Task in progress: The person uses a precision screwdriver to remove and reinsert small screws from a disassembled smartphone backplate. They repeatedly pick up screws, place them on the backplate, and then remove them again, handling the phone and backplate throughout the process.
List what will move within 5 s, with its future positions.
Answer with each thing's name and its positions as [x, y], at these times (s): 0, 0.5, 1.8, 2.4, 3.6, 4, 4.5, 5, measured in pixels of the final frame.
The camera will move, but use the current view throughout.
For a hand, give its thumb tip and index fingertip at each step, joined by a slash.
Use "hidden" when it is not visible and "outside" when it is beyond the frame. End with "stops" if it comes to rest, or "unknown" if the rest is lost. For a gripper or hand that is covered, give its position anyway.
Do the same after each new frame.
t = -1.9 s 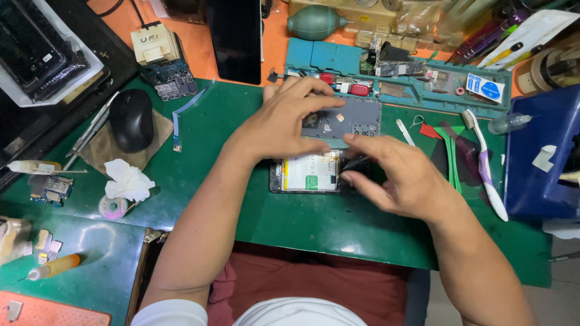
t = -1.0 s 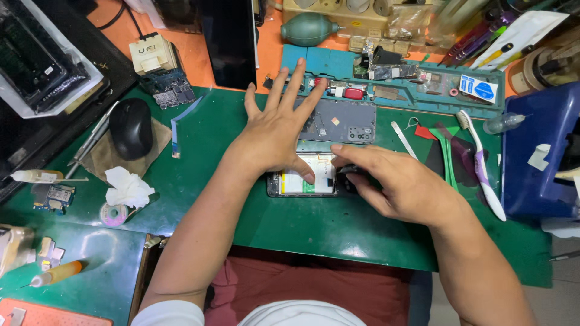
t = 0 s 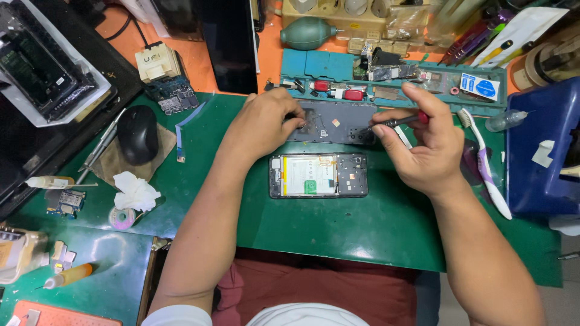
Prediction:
black precision screwdriver with red cap: [391, 122] [388, 128] [394, 126] [395, 134] [388, 160] [378, 166] [374, 170] [367, 178]
left hand: [302, 123]/[300, 121] [303, 108]/[296, 113] [333, 115]/[335, 128] [337, 118]/[350, 120] [326, 106]/[332, 106] [326, 106]/[331, 108] [324, 106]/[328, 107] [320, 103]/[323, 105]
right hand: [378, 126]/[408, 90] [371, 132]/[401, 96] [382, 132]/[429, 103] [379, 138]/[414, 103] [380, 166]/[374, 134] [372, 176]/[360, 146] [364, 179]/[361, 148] [372, 188]/[356, 171]

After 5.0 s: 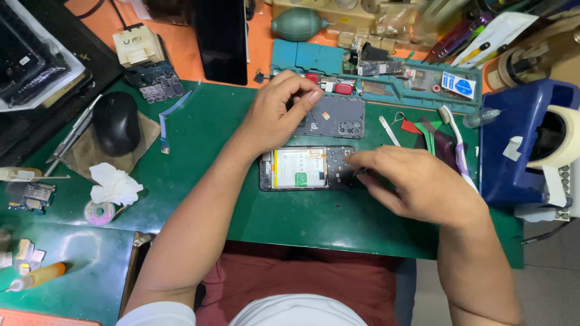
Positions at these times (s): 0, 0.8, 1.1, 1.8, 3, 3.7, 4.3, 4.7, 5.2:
black precision screwdriver with red cap: [361, 169] [365, 173] [367, 172] [405, 106] [392, 115] [377, 119] [376, 122] [373, 128] [295, 182]
left hand: [315, 94]/[318, 97] [306, 96]/[308, 99] [305, 101]/[306, 101] [310, 107]/[301, 106] [308, 90]/[307, 106] [314, 92]/[323, 99] [318, 96]/[322, 102] [311, 87]/[326, 96] [277, 67]/[286, 77]
right hand: [365, 179]/[351, 163] [368, 183]/[377, 171] [367, 184]/[378, 174] [392, 107]/[396, 97] [385, 117]/[386, 108] [380, 125]/[381, 116] [376, 125]/[378, 119] [371, 129]/[372, 124] [295, 186]/[296, 180]

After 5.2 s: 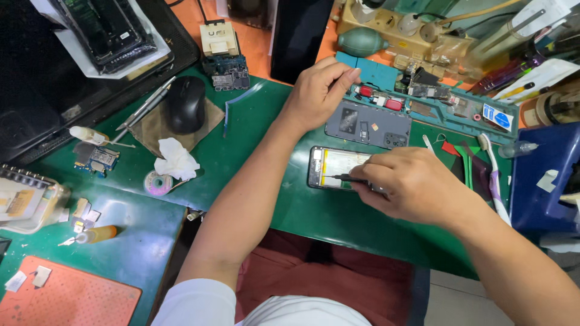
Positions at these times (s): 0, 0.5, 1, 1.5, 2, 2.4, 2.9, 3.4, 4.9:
black precision screwdriver with red cap: [355, 178] [330, 183] [331, 180] [331, 177] [429, 106] [431, 103] [434, 104] [424, 107] hidden
left hand: [355, 73]/[355, 84] [354, 73]/[342, 89] [351, 72]/[341, 85] [348, 68]/[342, 82] [373, 117]/[381, 101] [381, 120]/[384, 105] [381, 114]/[383, 108] [380, 116]/[381, 110] [359, 80]/[358, 88]
right hand: [355, 182]/[357, 177] [334, 188]/[333, 180] [328, 188]/[336, 186] [331, 183]/[349, 178] [432, 106]/[437, 105] [426, 107]/[434, 101] [428, 108]/[435, 102] [422, 114]/[427, 105] [324, 183]/[351, 180]

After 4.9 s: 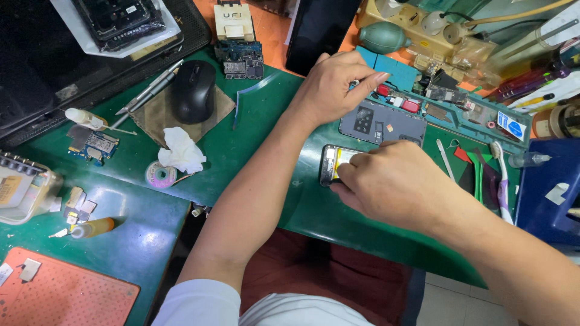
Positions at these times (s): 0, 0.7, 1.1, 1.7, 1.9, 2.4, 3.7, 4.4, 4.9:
black precision screwdriver with red cap: hidden hidden hidden [483, 125] [489, 126] [479, 130] [465, 128] [479, 103] [468, 98]
left hand: [382, 79]/[377, 87] [381, 80]/[376, 89] [382, 81]/[374, 90] [366, 114]/[370, 111] [363, 118]/[364, 115] [367, 115]/[364, 118] [383, 112]/[404, 87] [395, 86]/[381, 41] [394, 83]/[381, 39]
right hand: [337, 185]/[364, 184] [355, 173]/[352, 177] [335, 179]/[350, 182] [480, 133]/[482, 123] [494, 135]/[491, 129] [478, 140]/[475, 125] [468, 140]/[460, 128] [480, 107]/[486, 103] [470, 105]/[476, 99]

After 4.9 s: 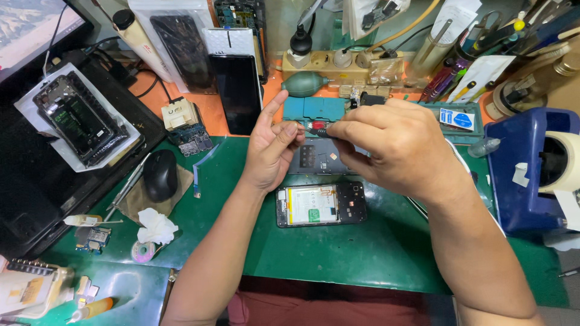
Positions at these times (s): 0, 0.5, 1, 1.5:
black precision screwdriver with red cap: [326, 133] [330, 162] [284, 208] [276, 210]
left hand: [295, 128]/[283, 94] [274, 118]/[286, 98] [272, 116]/[279, 109] [274, 117]/[280, 108]
right hand: [333, 137]/[332, 132] [327, 165]/[331, 157] [282, 217]/[297, 207] [279, 215]/[292, 209]

